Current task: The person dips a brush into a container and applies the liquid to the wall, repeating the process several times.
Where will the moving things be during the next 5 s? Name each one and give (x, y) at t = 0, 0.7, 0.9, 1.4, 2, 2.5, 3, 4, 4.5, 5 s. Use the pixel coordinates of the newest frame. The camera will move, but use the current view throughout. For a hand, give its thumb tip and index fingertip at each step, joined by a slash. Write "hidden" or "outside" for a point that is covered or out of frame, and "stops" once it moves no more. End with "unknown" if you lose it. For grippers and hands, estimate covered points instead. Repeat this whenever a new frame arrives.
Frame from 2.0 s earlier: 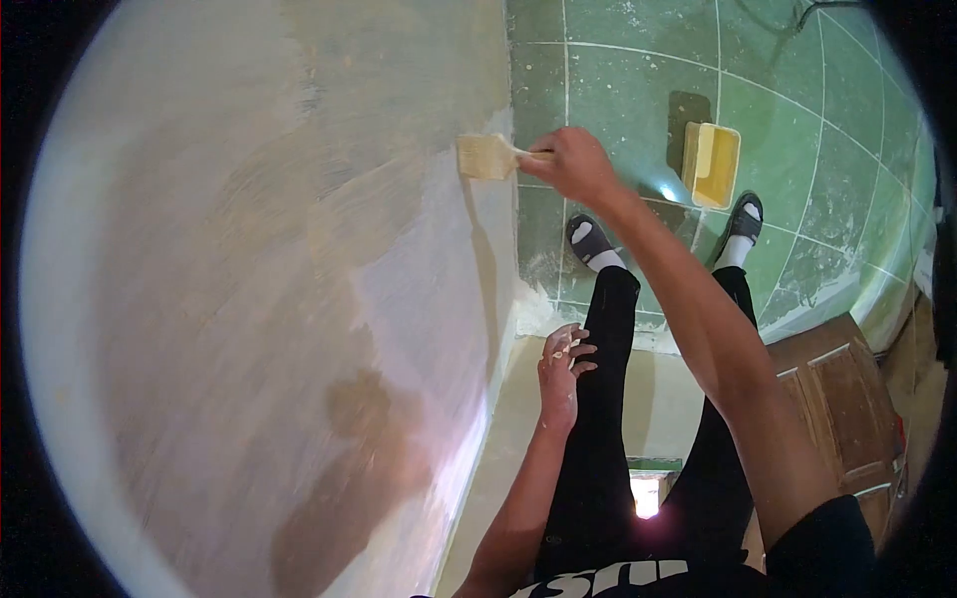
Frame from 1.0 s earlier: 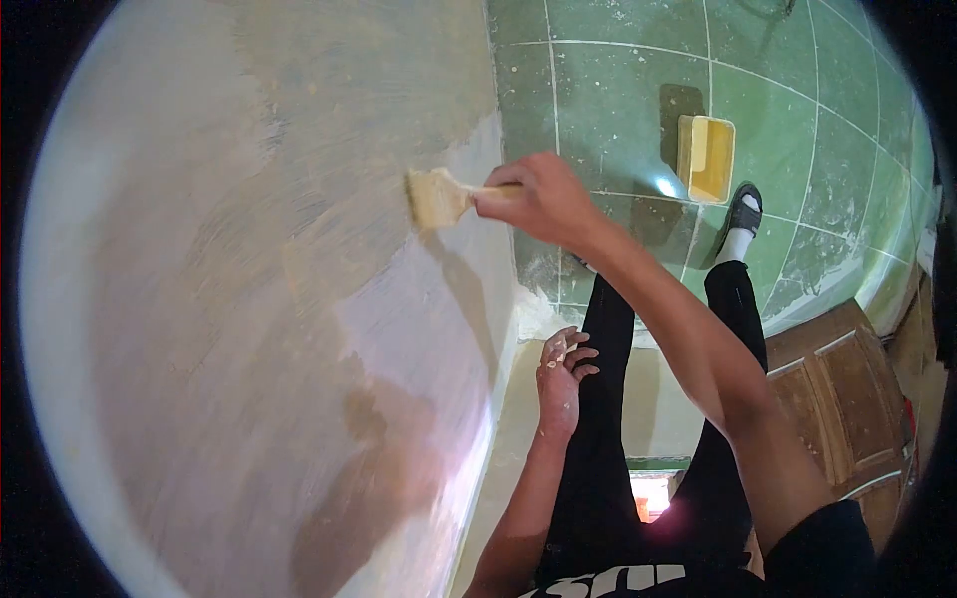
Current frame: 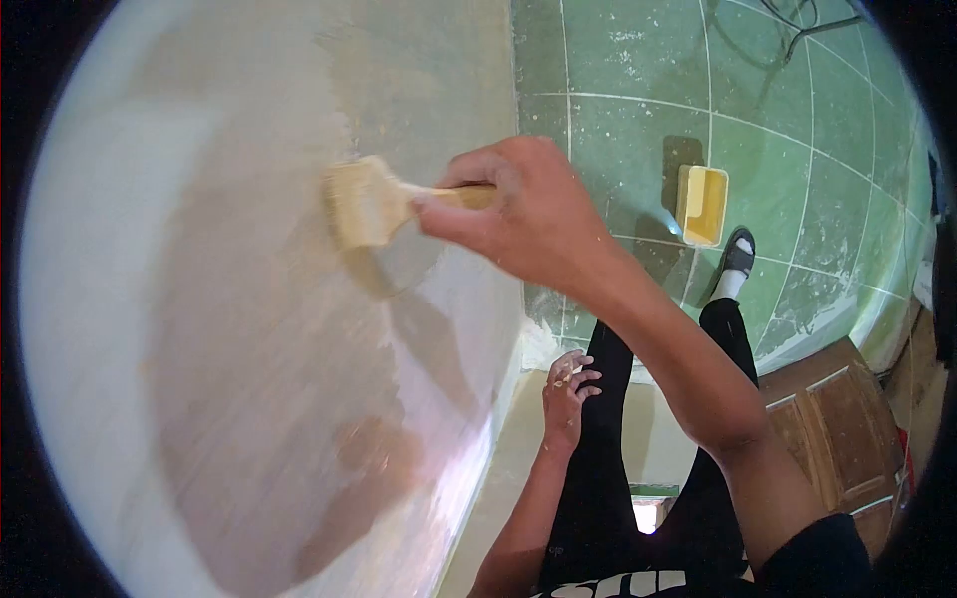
wide wooden paintbrush: (396, 199) (465, 131) (355, 122) (487, 101) (388, 44) outside outside outside outside hidden
left hand: (568, 365)/(580, 353) (560, 365)/(573, 351) (563, 365)/(578, 349) (559, 362)/(571, 348) (560, 362)/(571, 346) (557, 369)/(568, 352) (559, 300)/(563, 285) (688, 115)/(685, 117) (692, 95)/(692, 103) (704, 81)/(699, 92)
right hand: (436, 205)/(468, 193) (479, 140)/(514, 138) (389, 121)/(442, 113) (501, 104)/(529, 112) (428, 37)/(472, 57) outside outside outside outside unknown

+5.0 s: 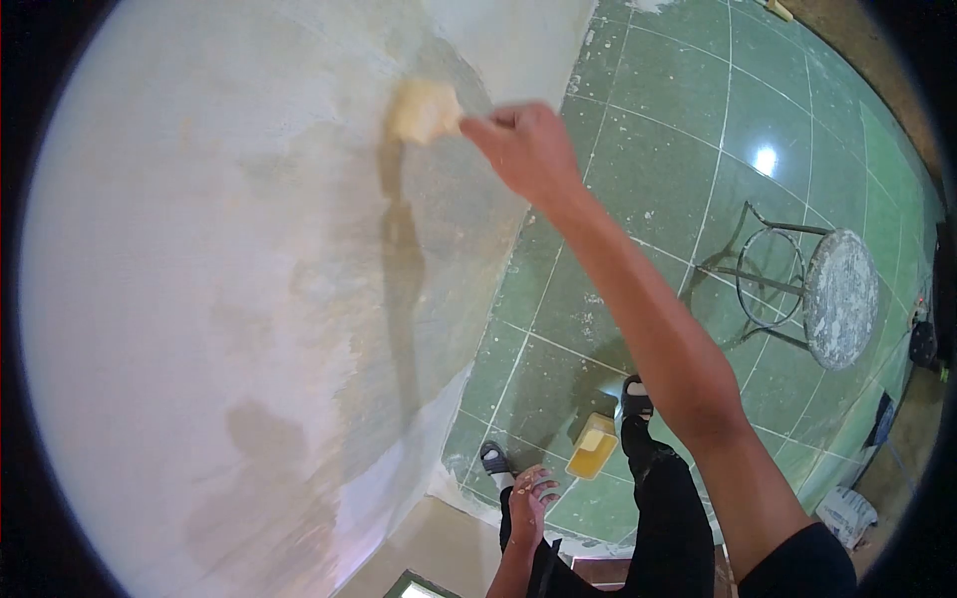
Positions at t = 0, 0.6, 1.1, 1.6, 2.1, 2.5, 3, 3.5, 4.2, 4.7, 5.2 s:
wide wooden paintbrush: (444, 117) (493, 363) (378, 493) (421, 460) (428, 438) (433, 432) (511, 478) (586, 454) (594, 470) (594, 475) (592, 482)
left hand: (528, 479)/(539, 467) (492, 507)/(505, 496) (436, 544)/(451, 532) (408, 544)/(419, 537) (468, 503)/(479, 497) (473, 498)/(484, 493) (487, 501)/(498, 499) (500, 505)/(510, 500) (518, 509)/(524, 504) stops
right hand: (470, 128)/(503, 153) (502, 368)/(522, 372) (393, 502)/(404, 503) (431, 473)/(444, 475) (437, 445)/(444, 445) (437, 438)/(448, 436) (515, 490)/(525, 490) (584, 464)/(590, 464) (604, 489)/(610, 482) (602, 492)/(608, 487) (600, 496)/(606, 490)

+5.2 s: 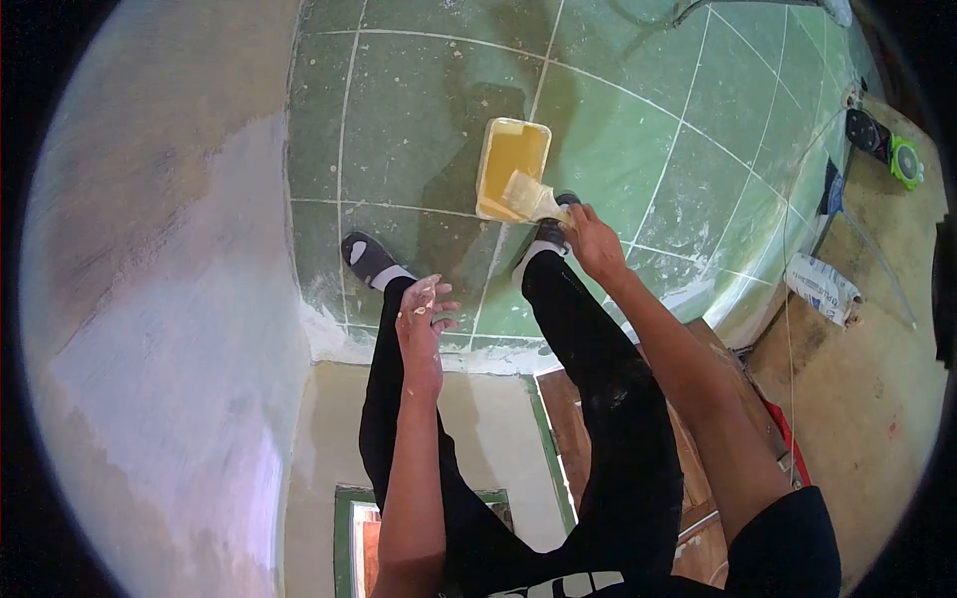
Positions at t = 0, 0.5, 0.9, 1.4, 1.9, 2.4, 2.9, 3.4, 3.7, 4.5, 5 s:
wide wooden paintbrush: (541, 203) (539, 199) (540, 201) (540, 200) (537, 203) (509, 193) (304, 145) (251, 156) (229, 180) (274, 131) (302, 123)
right hand: (568, 223)/(573, 211) (572, 224)/(575, 218) (570, 225)/(576, 221) (567, 225)/(574, 221) (565, 223)/(570, 210) (533, 212)/(541, 213) (315, 145)/(330, 145) (260, 161)/(278, 154) (249, 182)/(267, 174) (279, 137)/(298, 138) (308, 125)/(322, 125)

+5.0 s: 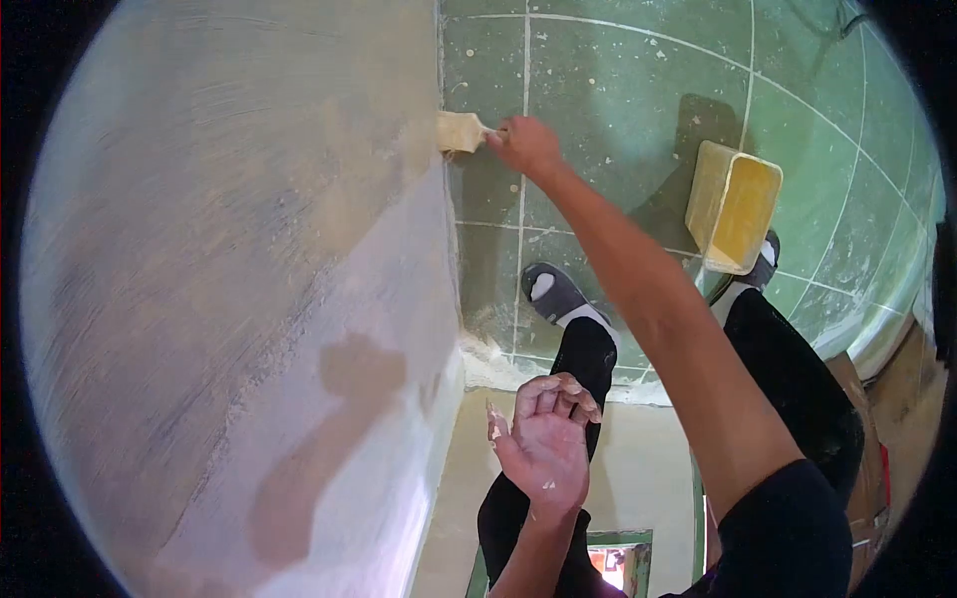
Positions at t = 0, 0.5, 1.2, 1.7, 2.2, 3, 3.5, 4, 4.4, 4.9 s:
wide wooden paintbrush: (474, 133) (423, 145) (436, 120) (451, 128) (360, 203) (361, 216) (470, 164) (410, 217) (480, 158) (429, 225)
left hand: (484, 412)/(554, 385) (479, 421)/(548, 391) (463, 416)/(530, 384) (470, 414)/(539, 383) (475, 420)/(539, 386) (469, 422)/(528, 389) (475, 419)/(536, 387) (463, 423)/(515, 399) (460, 419)/(513, 391) (448, 420)/(511, 386)
right hand: (485, 137)/(502, 136) (441, 157)/(473, 158) (454, 127)/(479, 131) (468, 134)/(490, 140) (397, 217)/(428, 197) (400, 234)/(437, 216) (487, 165)/(511, 166) (440, 225)/(460, 221) (493, 171)/(512, 177) (471, 230)/(485, 230)

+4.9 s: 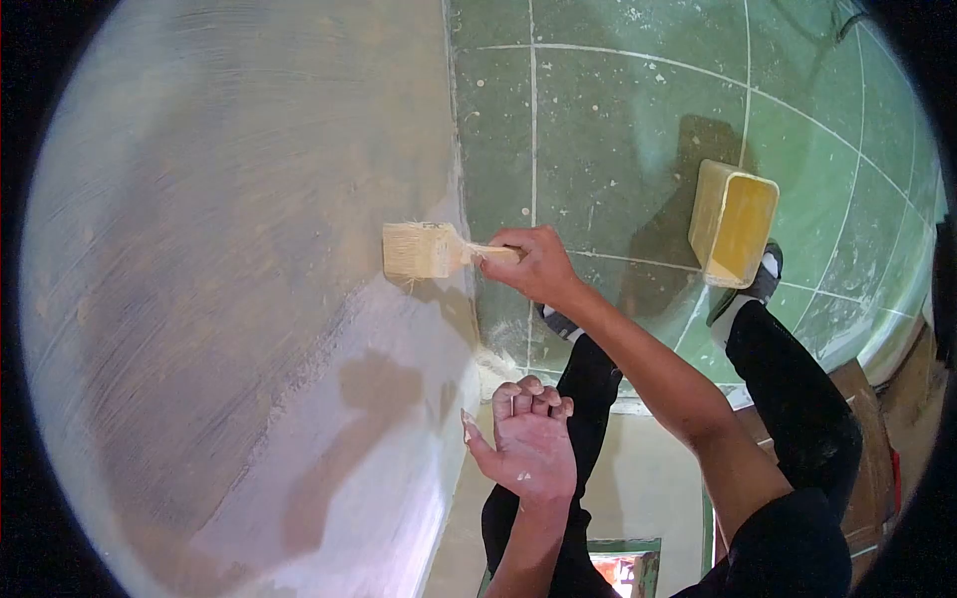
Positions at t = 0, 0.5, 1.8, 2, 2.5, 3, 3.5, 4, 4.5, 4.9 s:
wide wooden paintbrush: (446, 251) (525, 212) (742, 232) (754, 243) (773, 285) (774, 282) (773, 275) (781, 272) (783, 274) (787, 288)
left hand: (461, 421)/(515, 392) (518, 434)/(569, 412) (625, 482)/(656, 466) (633, 490)/(664, 474) (645, 517)/(680, 498) (711, 521)/(737, 498) (703, 535)/(727, 510) (693, 534)/(723, 513) (703, 534)/(731, 512) (701, 538)/(726, 512)
right hand: (483, 256)/(496, 255) (541, 226)/(562, 226) (744, 238)/(748, 239) (764, 265)/(768, 261) (793, 316)/(797, 307) (796, 314)/(800, 304) (796, 306)/(797, 296) (798, 306)/(803, 299) (799, 310)/(803, 303) (806, 312)/(808, 302)

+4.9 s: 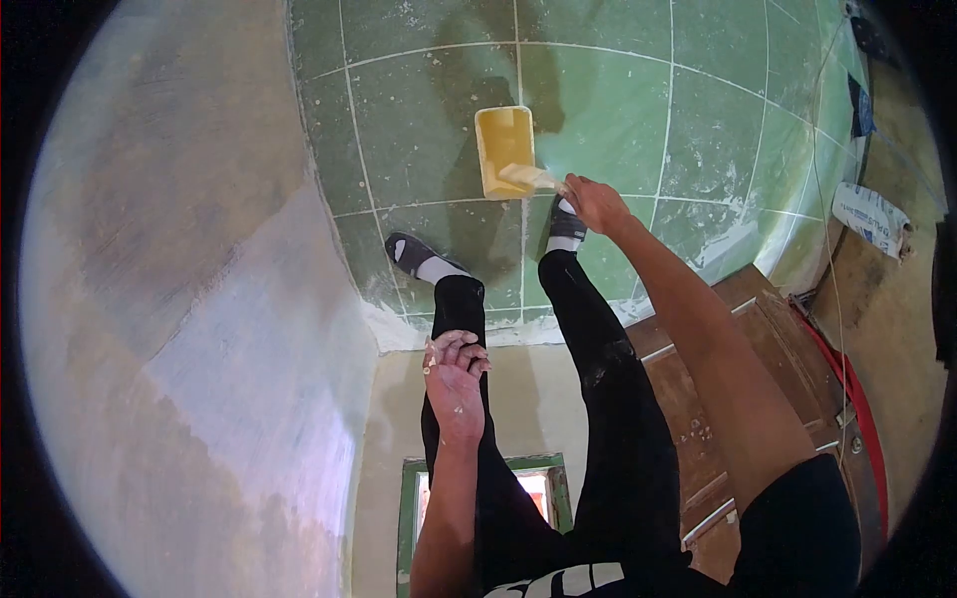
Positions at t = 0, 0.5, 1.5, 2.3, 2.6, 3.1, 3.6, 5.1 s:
wide wooden paintbrush: (538, 178) (541, 178) (511, 198) (203, 344) (226, 320) (160, 435) (251, 312) (216, 335)
left hand: (425, 346)/(459, 334) (427, 351)/(460, 340) (373, 425)/(395, 412) (313, 443)/(330, 435) (309, 445)/(324, 439) (315, 463)/(329, 456) (308, 462)/(325, 453) (366, 352)/(383, 333)
right hand: (563, 191)/(572, 185) (577, 195)/(574, 182) (536, 217)/(551, 216) (215, 346)/(231, 338) (236, 330)/(256, 316) (174, 450)/(187, 429) (259, 320)/(278, 306) (231, 340)/(247, 322)

